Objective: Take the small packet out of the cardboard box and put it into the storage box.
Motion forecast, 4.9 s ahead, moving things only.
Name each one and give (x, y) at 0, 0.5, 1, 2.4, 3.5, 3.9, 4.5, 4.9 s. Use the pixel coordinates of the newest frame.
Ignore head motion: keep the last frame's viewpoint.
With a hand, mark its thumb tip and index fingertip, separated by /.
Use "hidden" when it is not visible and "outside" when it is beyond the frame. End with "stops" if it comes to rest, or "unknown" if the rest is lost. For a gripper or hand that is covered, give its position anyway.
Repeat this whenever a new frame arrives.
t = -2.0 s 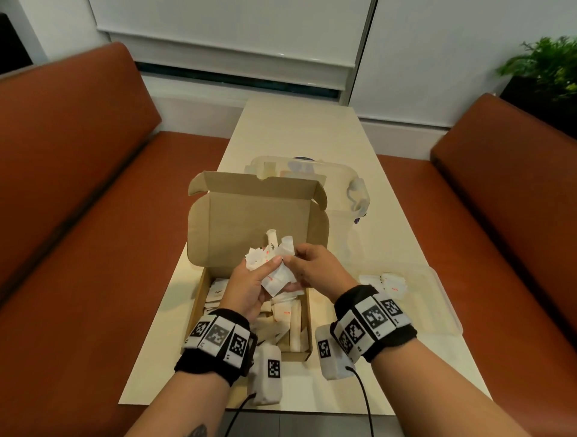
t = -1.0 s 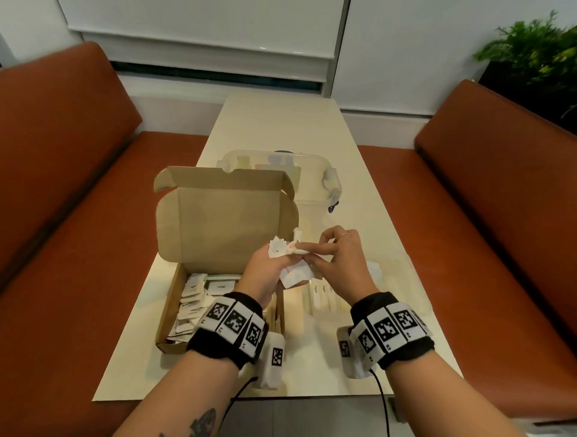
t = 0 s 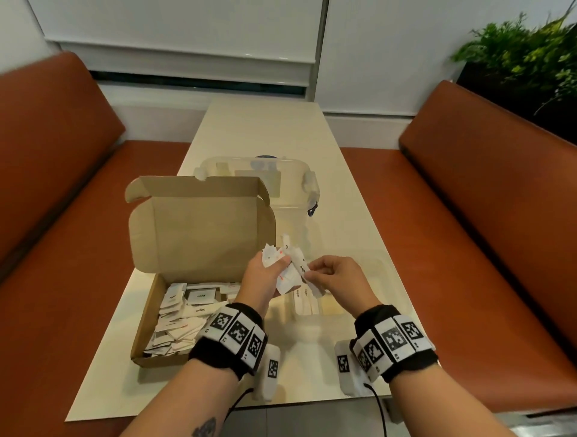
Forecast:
bunch of small white packets: (283, 267) (273, 266) (277, 267) (298, 270) (294, 273) stops
narrow white stick packet: (304, 270) (301, 291) (299, 291) hidden hidden hidden hidden hidden
small white packet with dark print: hidden hidden hidden (323, 264) (331, 281) (327, 282) (326, 284) (332, 285)
left hand: (288, 258)/(284, 251) (276, 258)/(274, 248) (278, 259)/(275, 249) (302, 256)/(303, 252) (301, 264)/(296, 255) (294, 265)/(289, 256) (297, 265)/(290, 256) (298, 264)/(293, 257)
right hand: (305, 274)/(306, 271) (313, 288)/(306, 283) (307, 288)/(300, 287) (328, 253)/(322, 243) (343, 275)/(335, 275) (333, 267)/(325, 271) (332, 273)/(328, 273) (325, 260)/(319, 262)

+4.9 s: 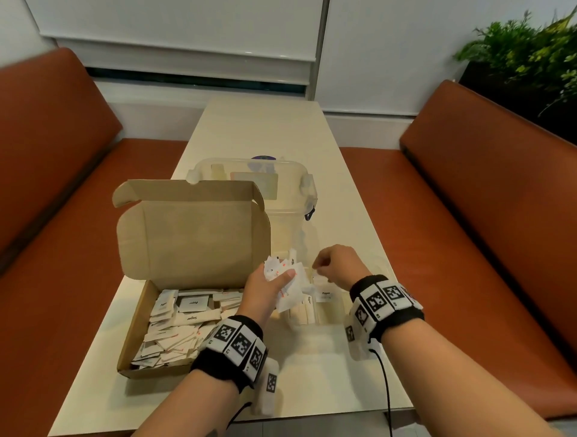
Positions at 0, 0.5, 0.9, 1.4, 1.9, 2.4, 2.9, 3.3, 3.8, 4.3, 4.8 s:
bunch of small white packets: (288, 280) (289, 266) (293, 275) (301, 281) (298, 272) (305, 269) (299, 271) (305, 273) (301, 284) (299, 290) (299, 285)
small white packet with red print: hidden hidden hidden hidden hidden (322, 266) (327, 259) (331, 271) (350, 281) stops
left hand: (293, 271)/(289, 263) (296, 262)/(289, 254) (295, 270)/(292, 261) (313, 281)/(304, 266) (308, 268)/(297, 256) (316, 268)/(308, 257) (306, 263)/(299, 255) (316, 267)/(308, 255) (310, 278)/(304, 268) (308, 289)/(301, 278) (310, 282)/(299, 271)
right hand: (322, 266)/(315, 268) (289, 293)/(306, 286) (313, 286)/(313, 280) (320, 271)/(315, 268) (317, 273)/(322, 265) (327, 262)/(328, 262) (337, 254)/(337, 255) (326, 259)/(324, 261) (361, 275)/(356, 277) (358, 270)/(352, 271) (358, 272)/(353, 272)

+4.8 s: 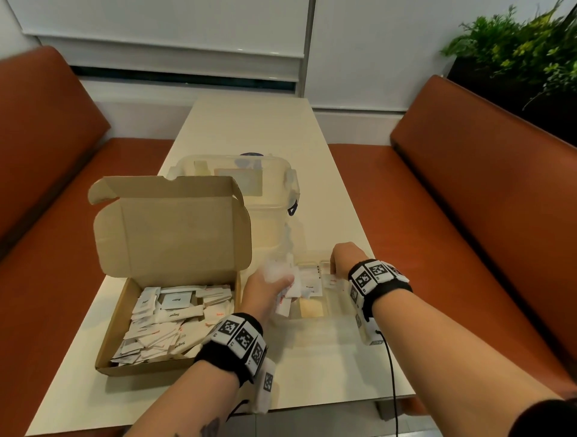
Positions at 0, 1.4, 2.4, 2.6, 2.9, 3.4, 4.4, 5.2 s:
small white packet with red print: hidden (293, 272) (337, 268) (332, 277) (332, 277) (331, 276) (334, 281) hidden
right hand: (341, 266)/(337, 266) (287, 276)/(294, 263) (344, 261)/(340, 261) (343, 268)/(336, 271) (340, 277)/(335, 277) (342, 271)/(337, 273) (333, 277)/(332, 278) (301, 269)/(302, 268)

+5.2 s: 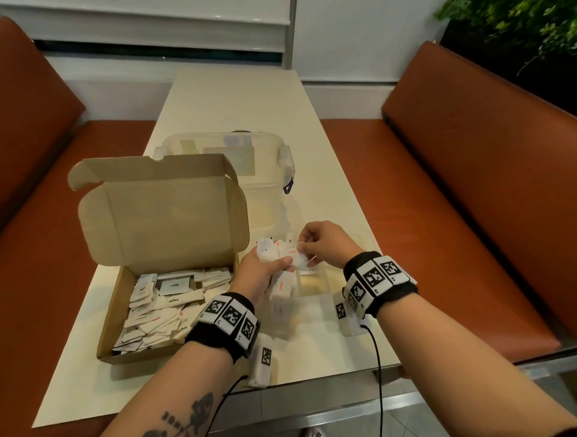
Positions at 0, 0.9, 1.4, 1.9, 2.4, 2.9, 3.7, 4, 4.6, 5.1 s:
bunch of small white packets: (279, 256) (277, 249) (278, 249) (270, 256) (268, 258) (261, 254) (272, 261) (273, 261) (273, 264) (290, 248)
small white packet with red print: (282, 287) (282, 334) (274, 336) (293, 268) (285, 267) hidden hidden hidden hidden hidden
small white packet with red print: hidden (251, 337) (251, 337) (251, 337) (251, 337) (251, 337) (250, 345) (252, 346) (330, 249) (331, 257)
left hand: (291, 260)/(285, 246) (285, 256)/(279, 241) (286, 256)/(278, 239) (281, 261)/(277, 246) (276, 260)/(273, 245) (262, 257)/(260, 242) (274, 265)/(271, 249) (276, 266)/(272, 250) (278, 269)/(274, 252) (293, 250)/(286, 235)
right hand: (300, 247)/(302, 246) (281, 338)/(273, 324) (278, 338)/(271, 326) (300, 263)/(293, 263) (290, 256)/(286, 254) (267, 319)/(263, 316) (265, 342)/(257, 319) (265, 345)/(258, 329) (336, 245)/(327, 244) (334, 251)/(330, 251)

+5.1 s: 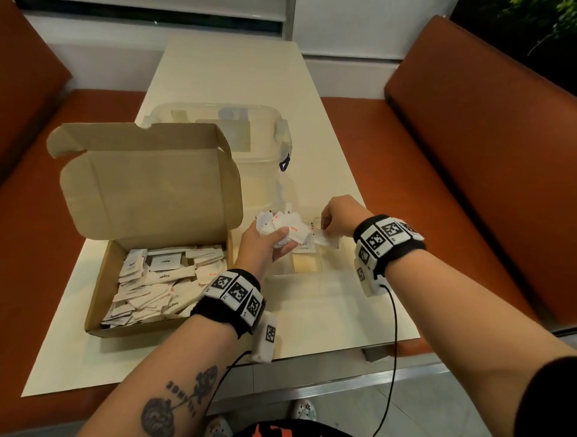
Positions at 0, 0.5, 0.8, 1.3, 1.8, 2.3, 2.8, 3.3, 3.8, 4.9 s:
small white packet with red print: (325, 234) (327, 236) (327, 238) (331, 246) (327, 241) (324, 235) (325, 235) (323, 231) stops
right hand: (329, 232)/(325, 231) (333, 229)/(327, 230) (333, 227)/(326, 233) (329, 235)/(324, 240) (334, 246)/(337, 246) (334, 242)/(333, 247) (340, 226)/(335, 228) (329, 236)/(331, 232) (332, 238)/(330, 242) (330, 229)/(322, 232)

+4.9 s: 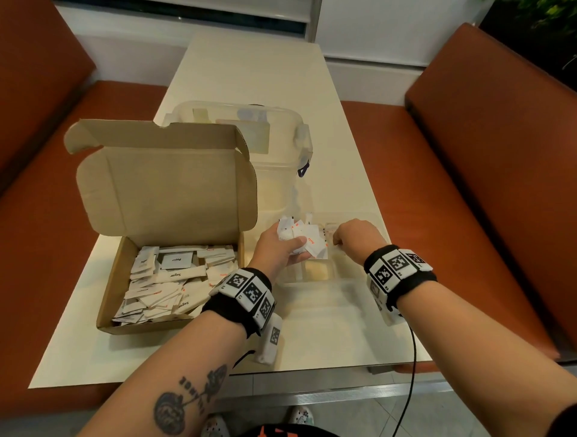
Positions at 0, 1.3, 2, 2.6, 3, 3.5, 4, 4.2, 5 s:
bunch of small white packets: (303, 236) (303, 237) (299, 232) (301, 233) (304, 224) (306, 231) (293, 224) stops
small white packet with red print: hidden hidden (318, 232) (325, 217) (334, 214) (330, 233) (341, 244) (339, 241) (336, 239)
left hand: (305, 240)/(299, 223) (305, 240)/(300, 224) (306, 226)/(304, 219) (309, 235)/(303, 221) (313, 223)/(308, 214) (315, 233)/(307, 220) (302, 224)/(296, 213) stops
right hand: (345, 239)/(337, 241) (349, 239)/(344, 238) (313, 235)/(323, 233) (329, 214)/(327, 218) (329, 222)/(343, 216) (327, 227)/(326, 222) (344, 246)/(344, 243) stops

